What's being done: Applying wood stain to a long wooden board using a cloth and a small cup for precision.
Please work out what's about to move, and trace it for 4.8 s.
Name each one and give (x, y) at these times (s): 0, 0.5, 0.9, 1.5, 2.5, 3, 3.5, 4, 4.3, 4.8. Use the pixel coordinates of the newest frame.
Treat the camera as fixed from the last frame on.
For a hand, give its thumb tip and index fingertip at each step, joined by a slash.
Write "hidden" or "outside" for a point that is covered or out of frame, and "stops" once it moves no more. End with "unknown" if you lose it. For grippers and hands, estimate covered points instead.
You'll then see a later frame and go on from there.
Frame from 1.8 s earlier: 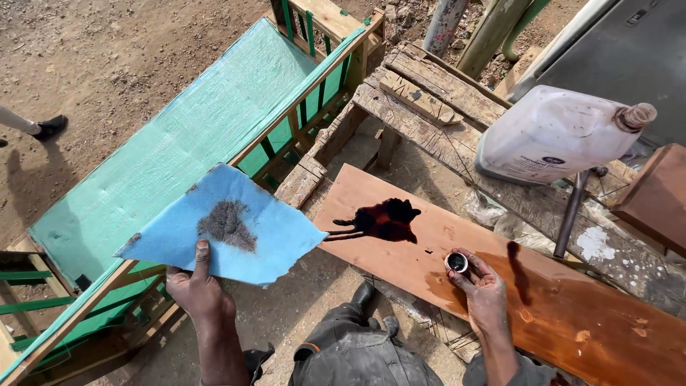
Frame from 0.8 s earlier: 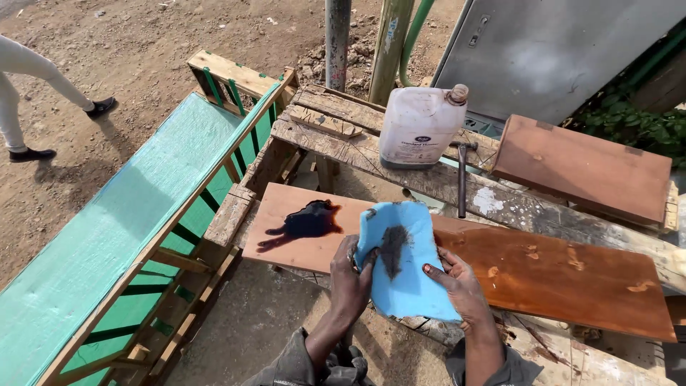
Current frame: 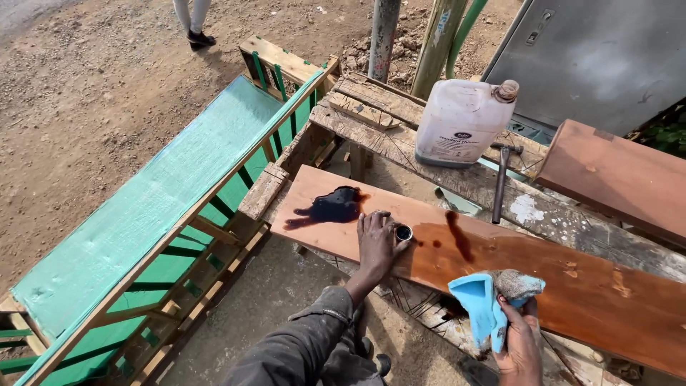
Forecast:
blue cloth: (491, 300) (499, 259) (432, 232) (324, 212) (415, 224) (313, 189) (301, 187) (316, 215) (429, 243) (396, 235)
small white cup: (403, 233) (341, 225) (212, 207) (177, 187) (197, 184) (197, 183) (192, 183) (201, 188) (203, 189) (227, 184)
left hand: (412, 241)/(400, 224) (349, 234)/(340, 217) (221, 216)/(203, 200) (186, 197)/(169, 180) (203, 197)/(195, 172) (202, 195)/(196, 172) (197, 194)/(190, 172) (206, 200)/(200, 177) (207, 202)/(201, 177) (225, 199)/(232, 167)
right hand: (501, 297)/(508, 286) (477, 262)/(487, 260) (420, 240)/(447, 223) (322, 233)/(319, 204) (402, 229)/(420, 214) (316, 202)/(314, 177) (307, 202)/(295, 177) (321, 233)/(315, 205) (413, 249)/(432, 235) (387, 247)/(399, 224)

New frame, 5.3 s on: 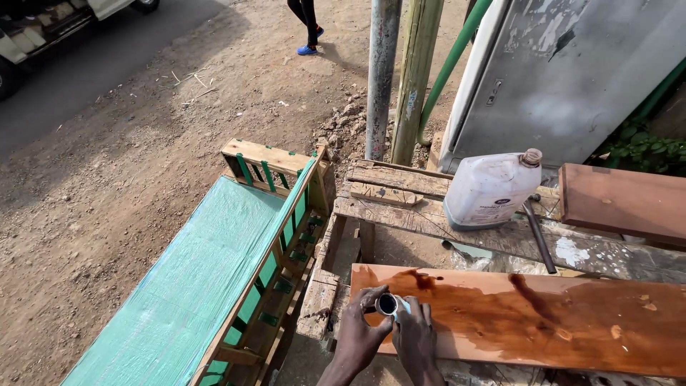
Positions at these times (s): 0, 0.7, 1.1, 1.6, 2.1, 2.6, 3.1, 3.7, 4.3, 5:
blue cloth: (404, 308) (546, 325) (504, 321) (521, 313) (407, 294) (557, 304) (451, 318) (430, 282) (532, 275) (407, 311)
small white cup: (386, 305) (469, 274) (472, 271) (380, 302) (356, 304) (333, 295) (317, 293) (330, 299) (350, 314) (367, 303)
left hand: (388, 318)/(387, 285) (475, 284)/(475, 261) (475, 284)/(471, 261) (393, 315)/(377, 293) (364, 317)/(352, 295) (342, 305)/(333, 284) (325, 303)/(316, 282) (335, 313)/(325, 288) (360, 329)/(343, 306) (375, 317)/(363, 294)
right hand: (402, 322)/(398, 298) (541, 334)/(550, 309) (499, 330)/(507, 309) (515, 324)/(522, 300) (410, 309)/(409, 281) (542, 311)/(557, 296) (452, 332)/(457, 306) (435, 294)/(439, 269) (536, 285)/(538, 262) (413, 323)/(417, 297)

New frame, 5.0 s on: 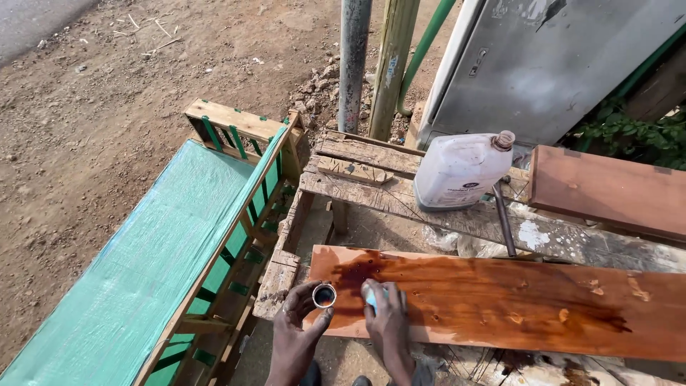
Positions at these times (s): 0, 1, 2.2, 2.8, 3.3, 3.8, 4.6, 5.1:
blue cloth: (371, 295) (466, 290) (347, 300) (337, 280) (345, 290) (479, 337) (451, 313) (527, 278)
small white cup: (324, 296) (243, 294) (225, 311) (240, 306) (244, 307) (246, 306) (263, 297) (250, 293)
left hand: (331, 311)/(321, 285) (250, 311)/(245, 283) (233, 322)/(225, 298) (244, 322)/(238, 291) (249, 324)/(242, 294) (250, 322)/(246, 294) (264, 313)/(260, 285) (258, 305)/(249, 281)
right hand: (376, 306)/(381, 281) (453, 297)/(463, 277) (351, 312)/(340, 286) (335, 293)/(336, 269) (338, 304)/(340, 281) (459, 339)/(474, 323) (442, 322)/(457, 302) (510, 284)/(526, 272)

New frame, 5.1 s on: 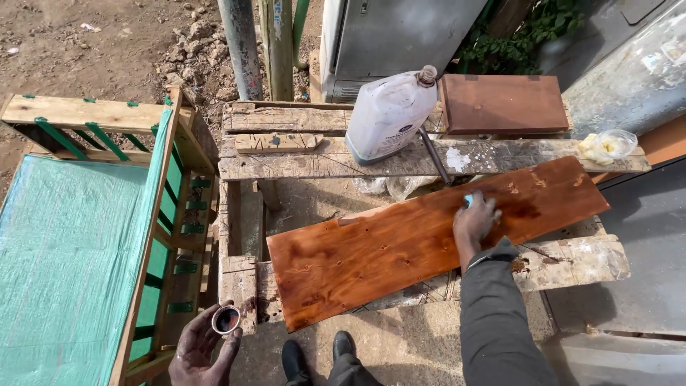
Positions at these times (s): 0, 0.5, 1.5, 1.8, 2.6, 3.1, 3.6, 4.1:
blue cloth: (469, 200) (433, 193) (423, 227) (594, 172) (536, 164) (617, 199) (564, 220) (570, 218)
small white cup: (226, 320) (228, 298) (434, 223) (445, 230) (461, 221) (428, 228) (479, 210) (452, 213)
left hand: (242, 328)/(218, 306) (244, 310)/(221, 285) (444, 237)/(428, 213) (454, 242)/(441, 217) (464, 226)/(454, 210) (423, 218)/(420, 215) (486, 225)/(473, 198) (463, 224)/(446, 205)
right hand: (458, 210)/(467, 196) (427, 206)/(432, 188) (422, 238)/(416, 219) (580, 179)/(584, 167) (543, 170)/(541, 154) (608, 204)/(611, 187) (558, 232)/(560, 210) (566, 226)/(567, 209)

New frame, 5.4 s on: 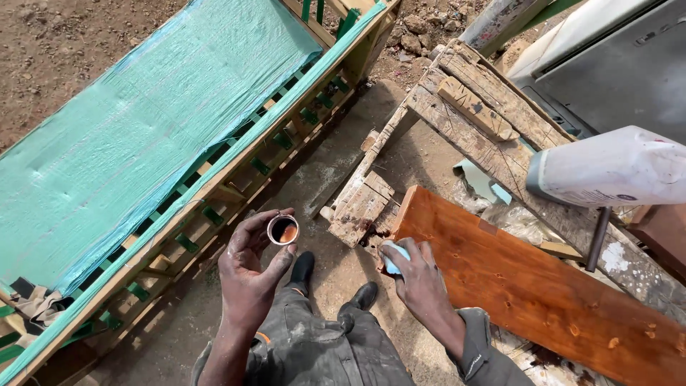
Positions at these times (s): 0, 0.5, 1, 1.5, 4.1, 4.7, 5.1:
blue cloth: (393, 257) (397, 216) (417, 289) (509, 350) outside outside outside
small white cup: (283, 229) (276, 245) (299, 271) (413, 364) hidden (591, 302) outside
left hand: (294, 243)/(282, 214) (286, 261)/(275, 230) (309, 289)/(300, 255) outside/(412, 343) unknown
right hand: (407, 273)/(388, 243) (402, 230)/(390, 205) (427, 304)/(408, 282) (501, 353)/(523, 339) outside outside outside

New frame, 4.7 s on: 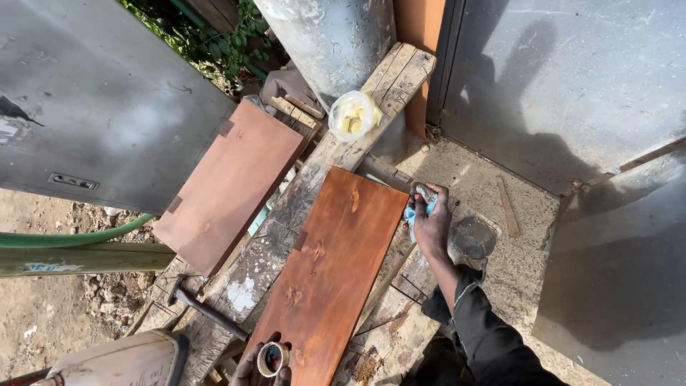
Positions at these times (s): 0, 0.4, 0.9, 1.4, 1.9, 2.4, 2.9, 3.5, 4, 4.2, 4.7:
blue cloth: (420, 205) (422, 214) (386, 314) outside outside outside outside outside outside outside outside
small white cup: (272, 358) (274, 376) outside outside outside outside outside outside outside outside outside
left hand: (256, 349)/(278, 342) outside/(265, 370) outside outside outside outside outside outside outside outside outside
right hand: (418, 200)/(429, 188) (422, 208)/(441, 194) (381, 306)/(404, 286) outside outside outside outside outside outside outside outside

